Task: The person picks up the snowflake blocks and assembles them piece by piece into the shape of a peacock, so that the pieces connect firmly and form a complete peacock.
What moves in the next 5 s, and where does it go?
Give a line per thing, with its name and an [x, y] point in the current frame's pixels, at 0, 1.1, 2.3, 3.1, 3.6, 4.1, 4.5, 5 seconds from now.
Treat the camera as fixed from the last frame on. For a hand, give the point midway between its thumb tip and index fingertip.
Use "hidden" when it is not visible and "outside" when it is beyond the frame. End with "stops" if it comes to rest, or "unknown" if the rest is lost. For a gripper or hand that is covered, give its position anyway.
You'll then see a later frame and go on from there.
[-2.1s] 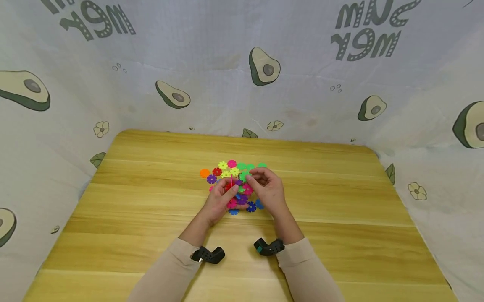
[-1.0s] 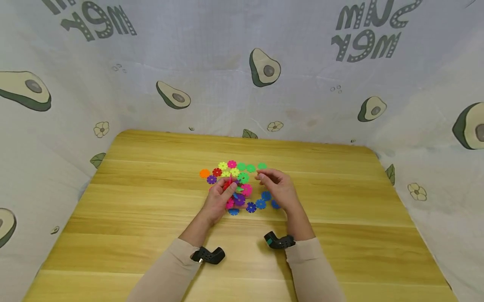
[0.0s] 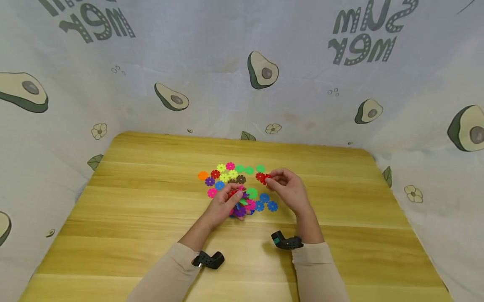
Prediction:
multicolored snowflake block assembly: [243, 203] [243, 203] [237, 193] stops
red snowflake block: [265, 179] [244, 184] [226, 176] [222, 176] stops
light blue snowflake block: [264, 198] hidden [263, 196] [254, 181] [253, 182] stops
right hand: [277, 180] [255, 185] [273, 195] [265, 182] [264, 184] stops

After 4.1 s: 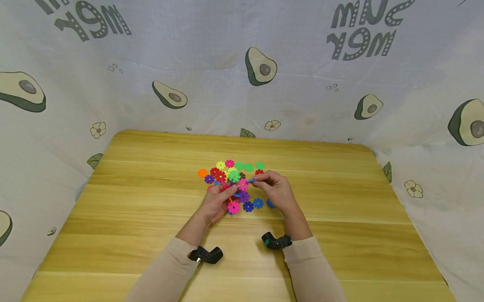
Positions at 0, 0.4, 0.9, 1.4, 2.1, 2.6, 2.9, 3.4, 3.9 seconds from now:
multicolored snowflake block assembly: [233, 190] [234, 191] [234, 191] [238, 191] [228, 181] [230, 184] [230, 185] [232, 189] [234, 191]
light blue snowflake block: [251, 180] [251, 182] [252, 183] [256, 179] [237, 165] [239, 168] [240, 169] hidden hidden
light blue snowflake block: [258, 203] [258, 203] [258, 203] [258, 203] [260, 201] [261, 200] [260, 198] [249, 179] [250, 182]
left hand: [246, 187] [247, 189] [247, 190] [243, 189] [238, 179] [240, 181] [241, 181] [243, 183] [247, 186]
right hand: [263, 182] [263, 184] [263, 184] [266, 179] [265, 205] [268, 202] [267, 198] [261, 181] [260, 184]

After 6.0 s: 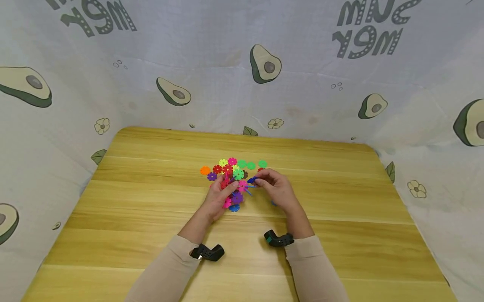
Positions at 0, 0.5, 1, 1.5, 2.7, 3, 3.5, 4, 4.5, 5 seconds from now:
multicolored snowflake block assembly: [236, 187] [236, 187] [235, 187] [236, 187] [232, 180] [231, 179] [231, 181] [231, 181] [225, 174] [223, 172]
light blue snowflake block: [273, 202] hidden hidden hidden [254, 183] [253, 181] [252, 181] [252, 183] hidden hidden
light blue snowflake block: [234, 207] [234, 207] [234, 207] [234, 207] [234, 207] [234, 207] [234, 207] [234, 207] [234, 207] [244, 192]
right hand: [265, 179] [263, 181] [261, 182] [260, 182] [266, 186] [264, 184] [262, 183] [261, 183] [247, 198] [254, 193]

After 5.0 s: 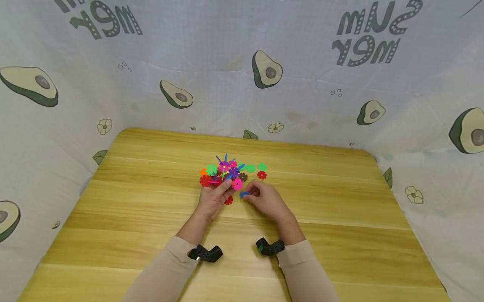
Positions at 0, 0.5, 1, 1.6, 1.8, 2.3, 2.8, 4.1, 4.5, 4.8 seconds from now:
multicolored snowflake block assembly: [224, 174] [227, 177] [227, 177] [228, 179] [229, 181] [229, 180] [225, 176] [231, 181] stops
light blue snowflake block: [244, 195] [250, 178] [249, 180] [248, 181] [249, 181] [249, 183] hidden hidden hidden hidden
right hand: [253, 196] [258, 181] [257, 183] [256, 184] [257, 183] [257, 186] [251, 186] [260, 179] [258, 182] [257, 183]

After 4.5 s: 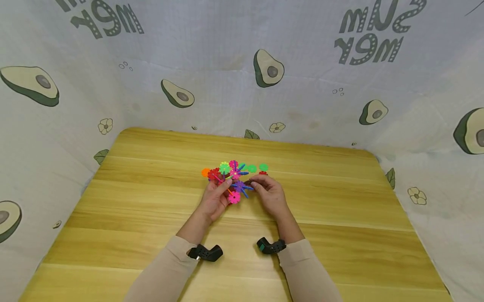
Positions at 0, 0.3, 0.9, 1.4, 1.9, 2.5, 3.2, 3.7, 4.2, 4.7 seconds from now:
brown snowflake block: [249, 182] [248, 183] [248, 182] [249, 187] [243, 204] stops
green snowflake block: [252, 169] [252, 169] [252, 169] [252, 169] [253, 176] [255, 182] [246, 179] [245, 181] [245, 183] hidden
right hand: [260, 182] [258, 183] [258, 182] [259, 184] [261, 177] [263, 183] [259, 180] [257, 182] [257, 183] [270, 177]

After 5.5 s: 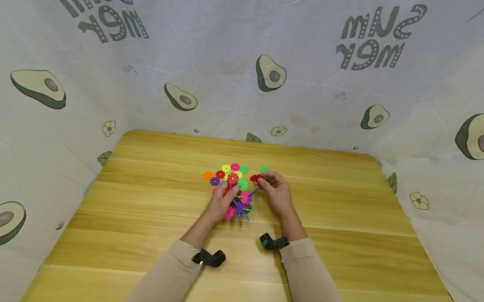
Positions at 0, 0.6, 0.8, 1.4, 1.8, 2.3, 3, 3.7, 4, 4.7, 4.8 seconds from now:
red snowflake block: [256, 178] [252, 182] [252, 182] [252, 182] [251, 182] [252, 182] [253, 182] [246, 174] stops
green snowflake block: [265, 169] [265, 169] [265, 169] [265, 169] [265, 169] [265, 169] [266, 179] [252, 178] [248, 180] stops

